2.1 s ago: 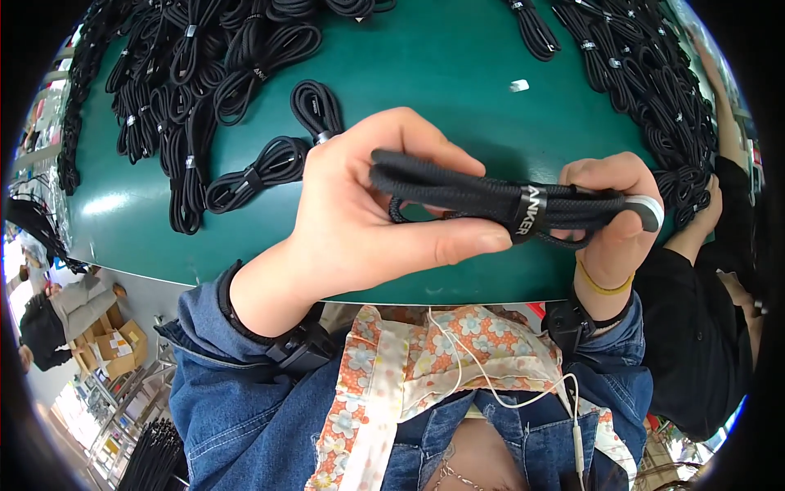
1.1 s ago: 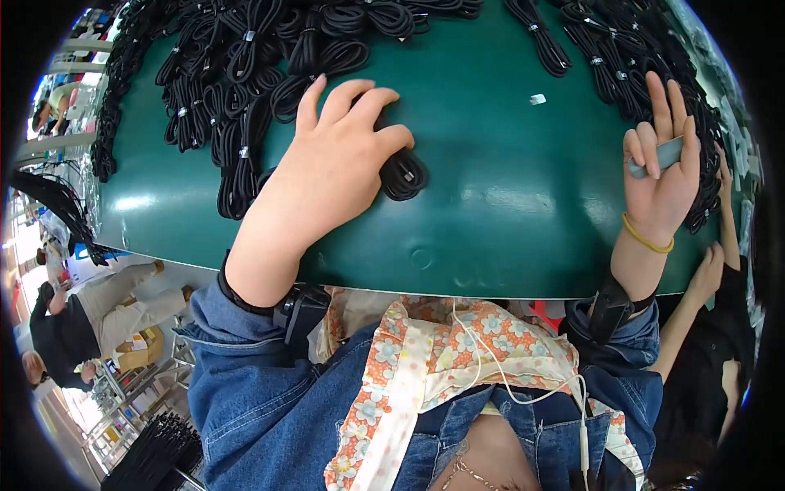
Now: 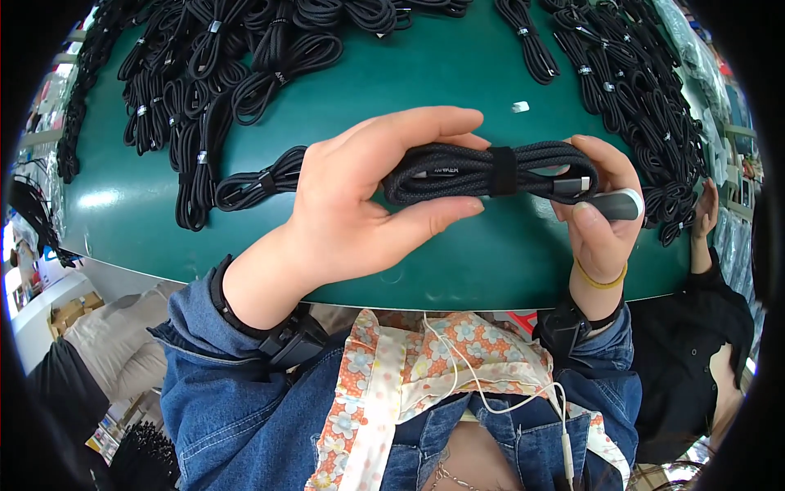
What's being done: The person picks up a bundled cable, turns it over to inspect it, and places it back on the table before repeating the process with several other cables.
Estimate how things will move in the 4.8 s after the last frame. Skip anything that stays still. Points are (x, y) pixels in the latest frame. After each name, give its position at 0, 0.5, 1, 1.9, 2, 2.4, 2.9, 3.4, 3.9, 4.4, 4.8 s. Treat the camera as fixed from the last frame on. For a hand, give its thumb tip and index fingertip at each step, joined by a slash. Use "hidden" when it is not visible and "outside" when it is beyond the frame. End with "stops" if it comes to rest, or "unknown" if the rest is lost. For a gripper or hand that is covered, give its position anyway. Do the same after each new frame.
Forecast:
black coiled cable bundle: (498, 172) (494, 178) (504, 204) (510, 189) (509, 189) (507, 187) hidden hidden hidden hidden hidden
black coiled cable bundle: (265, 182) (265, 182) (265, 182) (265, 182) (265, 182) (265, 182) (279, 175) (494, 176) (512, 176) (523, 176) (534, 202)
small gray and white tool: (616, 206) (608, 210) (609, 184) (582, 159) (576, 158) (608, 172) (665, 188) (605, 193) (615, 192) (625, 190) (629, 215)
left hand: (453, 203)/(460, 108) (462, 211)/(449, 85) (470, 233)/(466, 101) (479, 240)/(461, 90) (482, 239)/(461, 89) (462, 215)/(474, 102) (290, 192)/(301, 113) (450, 199)/(450, 84) (469, 233)/(478, 107) (462, 202)/(471, 136) (425, 186)/(477, 130)
right hand: (579, 209)/(573, 138) (569, 205)/(562, 151) (578, 165)/(561, 190) (564, 148)/(572, 205) (558, 152)/(565, 199) (579, 149)/(556, 171) (705, 163)/(699, 127) (587, 196)/(588, 85) (547, 248)/(598, 148) (620, 170)/(553, 197) (632, 210)/(552, 205)

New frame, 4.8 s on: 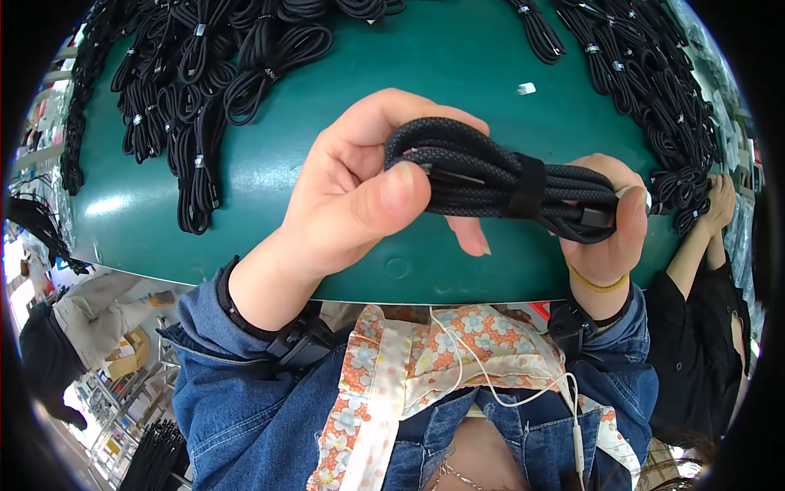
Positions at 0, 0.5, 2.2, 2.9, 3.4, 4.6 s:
black coiled cable bundle: (525, 188) (526, 218) (531, 175) (518, 210) (515, 199) hidden
small gray and white tool: (640, 199) (624, 184) (602, 226) (613, 261) (632, 184) (633, 167)
left hand: (397, 176)/(469, 111) (407, 244)/(489, 156) (458, 214)/(473, 126) (426, 287)/(468, 191) (462, 235)/(473, 162) (342, 73)/(334, 45)
right hand: (643, 193)/(557, 189) (647, 177)/(561, 193) (523, 238)/(546, 141) (532, 231)/(580, 184) (608, 177)/(543, 163) (672, 137)/(657, 95)

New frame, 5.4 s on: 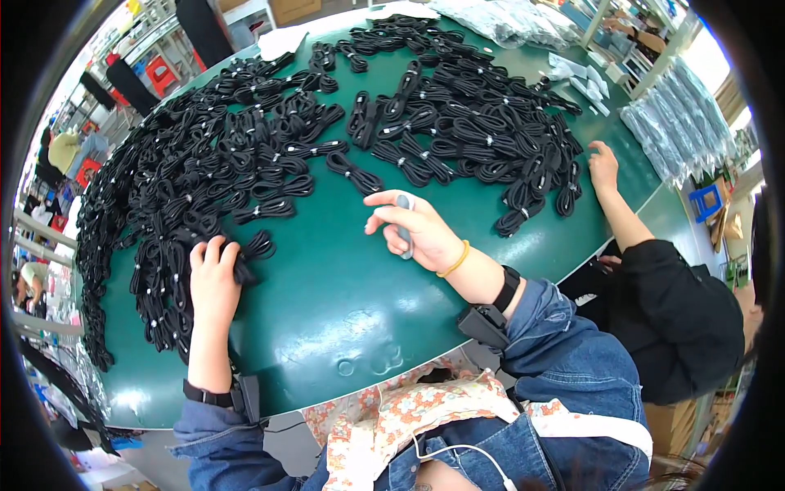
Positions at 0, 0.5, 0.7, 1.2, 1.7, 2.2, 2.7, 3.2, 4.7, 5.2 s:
black coiled cable bundle: (233, 261) (259, 275) (311, 279) (332, 289) (344, 298) (358, 292) (350, 289) (377, 236) hidden hidden
black coiled cable bundle: hidden hidden (242, 264) (242, 264) (242, 264) (242, 264) (242, 264) (242, 264) (326, 275) (329, 276)
small gray and white tool: (404, 223) (390, 227) (384, 250) (404, 259) (406, 265) (401, 267) (401, 256) (431, 207) (410, 252) (411, 250)
left hand: (234, 270)/(232, 247) (266, 289)/(244, 263) (314, 295)/(293, 267) (334, 304)/(315, 281) (347, 317)/(324, 291) (357, 324)/(333, 288) (341, 307)/(332, 298) (236, 266)/(240, 257) (331, 301)/(309, 263) (331, 296)/(316, 269)
right hand: (387, 208)/(375, 202) (368, 239)/(351, 224) (360, 276)/(337, 239) (375, 297)/(354, 258) (386, 309)/(364, 259) (389, 299)/(373, 257) (384, 259)/(385, 285) (409, 222)/(396, 216) (381, 284)/(364, 240) (384, 285)/(371, 245)

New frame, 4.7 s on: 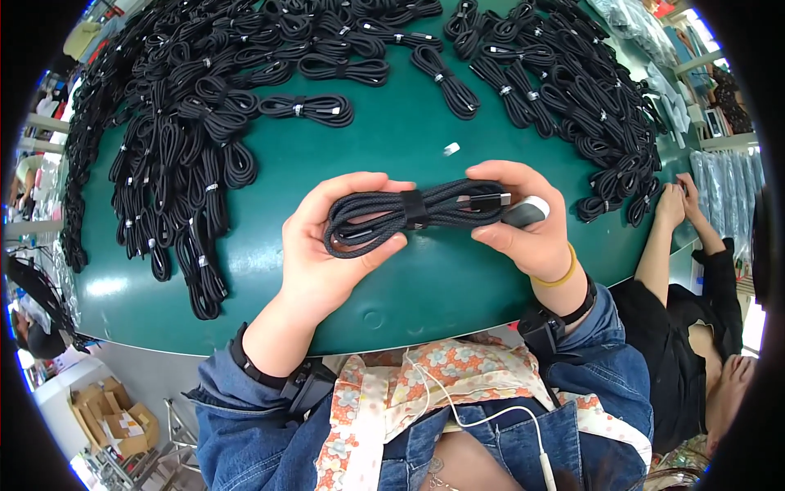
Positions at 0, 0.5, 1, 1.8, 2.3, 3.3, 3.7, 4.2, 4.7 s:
black coiled cable bundle: (413, 207) (415, 209) (390, 211) (379, 197) (379, 196) (348, 207) (327, 195) (352, 210) (366, 224)
small gray and white tool: (527, 212) (527, 209) (472, 191) (476, 184) (474, 183) (440, 185) (441, 192) (470, 210) (489, 208)
left hand: (400, 242)/(379, 178) (397, 233)/(384, 188) (381, 242)/(367, 190) (359, 204)/(356, 176) (369, 216)/(358, 172) (336, 231)/(321, 186) (310, 209)/(294, 169) (332, 232)/(313, 178) (359, 254)/(340, 185)
right hand: (472, 237)/(469, 170) (477, 240)/(472, 180) (448, 191)/(426, 190) (449, 185)/(425, 174) (452, 187)/(427, 179) (415, 214)/(398, 182) (420, 238)/(400, 180) (433, 244)/(436, 197) (453, 251)/(448, 213)

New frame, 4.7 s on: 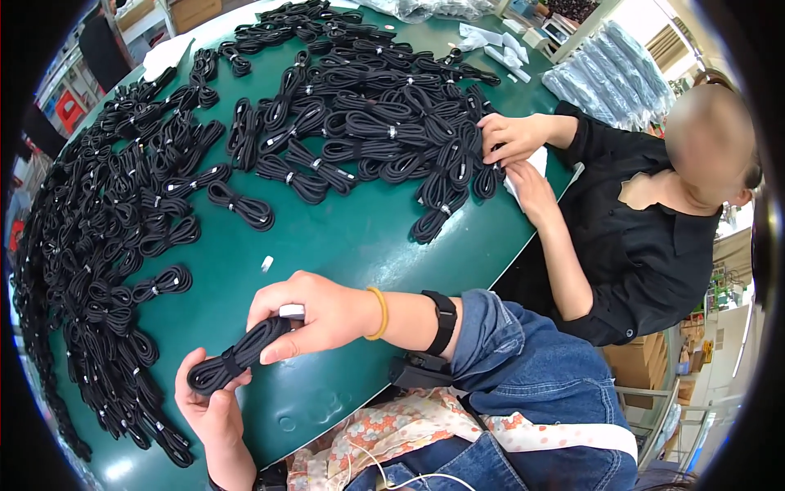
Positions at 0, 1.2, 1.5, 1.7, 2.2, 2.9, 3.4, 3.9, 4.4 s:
black coiled cable bundle: (235, 358) (273, 326) (226, 357) (230, 324) (269, 106) stops
black coiled cable bundle: hidden hidden hidden hidden hidden (122, 323) (176, 332) (230, 322) (234, 328)
small gray and white tool: (291, 313) (285, 299) (267, 306) (281, 272) (303, 251) (296, 271) (282, 276) (293, 283) (283, 287)
left hand: (221, 393)/(197, 345) (235, 371)/(215, 341) (212, 374)/(198, 352) (198, 369)/(182, 338) (136, 311)/(117, 283) (121, 316)/(110, 301) (133, 373)/(127, 345) (186, 355)/(175, 325) (227, 351)/(211, 326)
right hand: (275, 364)/(261, 336) (257, 315)/(271, 336) (243, 319)/(255, 331) (255, 286)/(255, 296) (279, 228)/(268, 218) (265, 257)/(253, 255) (257, 293)/(243, 277) (269, 321)/(246, 279) (264, 323)/(245, 292)

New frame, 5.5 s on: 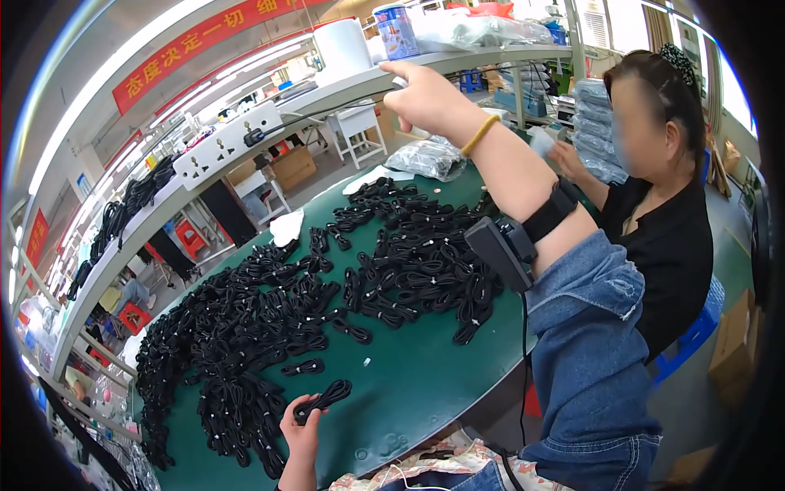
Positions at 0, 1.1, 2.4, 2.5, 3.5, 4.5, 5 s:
black coiled cable bundle: (321, 401) (329, 393) (327, 395) (326, 395) (333, 392) (340, 385) (347, 382)
small gray and white tool: hidden (376, 333) (358, 368) (358, 367) (359, 363) (367, 356) (371, 350)
left hand: (319, 411)/(309, 397) (314, 398)/(310, 386) (316, 410)/(310, 396) (316, 409)/(310, 395) (323, 409)/(313, 396) (334, 411)/(316, 391) (341, 408)/(318, 385)
right hand: (394, 105)/(385, 73) (365, 339)/(358, 328) (342, 377)/(343, 380) (342, 376)/(343, 380) (344, 362)/(346, 378) (355, 357)/(354, 362) (360, 346)/(365, 366)

